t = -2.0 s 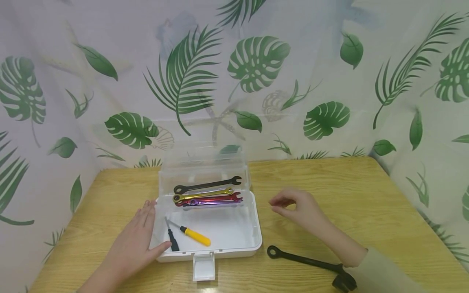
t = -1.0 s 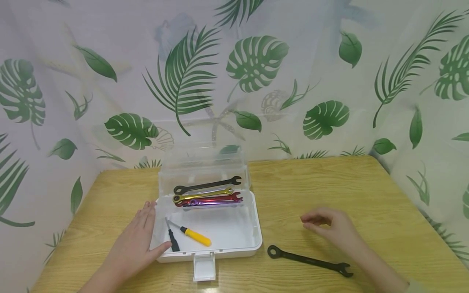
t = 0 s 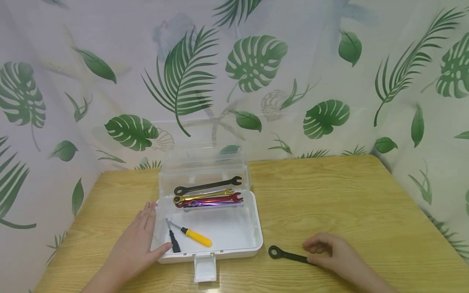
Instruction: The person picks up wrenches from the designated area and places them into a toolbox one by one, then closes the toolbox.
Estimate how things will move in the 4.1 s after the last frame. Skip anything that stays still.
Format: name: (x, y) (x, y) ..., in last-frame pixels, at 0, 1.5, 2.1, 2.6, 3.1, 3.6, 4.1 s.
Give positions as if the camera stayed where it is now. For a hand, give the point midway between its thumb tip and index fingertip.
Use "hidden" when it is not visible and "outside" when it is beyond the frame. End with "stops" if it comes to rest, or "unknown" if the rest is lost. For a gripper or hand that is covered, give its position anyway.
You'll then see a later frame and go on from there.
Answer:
black combination wrench: (303, 260) (304, 258) (303, 245) (301, 225) (291, 207) (273, 199) (250, 192)
right hand: (305, 244) (308, 250) (306, 239) (307, 220) (296, 204) (280, 195) (261, 189)

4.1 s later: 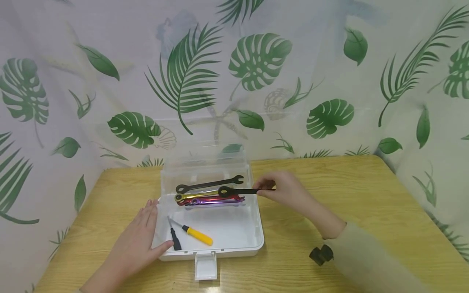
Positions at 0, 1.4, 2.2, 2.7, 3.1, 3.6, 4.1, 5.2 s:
black combination wrench: (252, 191) (210, 187) (208, 192) (208, 191) (206, 195) stops
left hand: (180, 216) (180, 216) (180, 216) (179, 216) (178, 212) (175, 191) (166, 174) (176, 169)
right hand: (263, 189) (222, 185) (217, 188) (221, 184) (225, 181) (237, 168) (250, 154) (253, 158)

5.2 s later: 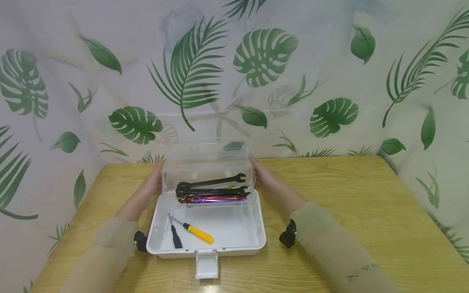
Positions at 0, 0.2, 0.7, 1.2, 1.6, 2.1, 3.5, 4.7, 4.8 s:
white toolbox with clear lid: (207, 204) (208, 204) (206, 204) (207, 204) (206, 203) (206, 200) (205, 212) (206, 216) (206, 217)
left hand: (177, 166) (177, 165) (179, 163) (181, 161) (177, 162) (167, 161) (162, 181) (173, 209) (173, 212)
right hand: (255, 156) (254, 155) (254, 156) (257, 156) (256, 155) (257, 154) (257, 176) (260, 204) (261, 206)

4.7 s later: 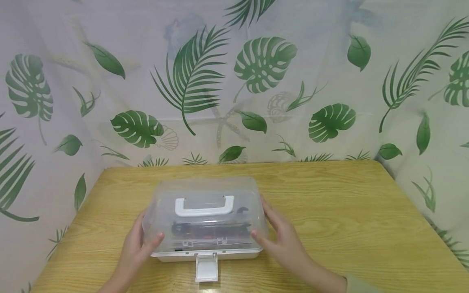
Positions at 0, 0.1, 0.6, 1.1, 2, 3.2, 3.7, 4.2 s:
left hand: (173, 212) (174, 215) (175, 218) (174, 217) (181, 221) (207, 242) (210, 248) (207, 247)
right hand: (260, 207) (260, 210) (261, 216) (261, 217) (254, 226) (225, 245) (222, 247) (219, 248)

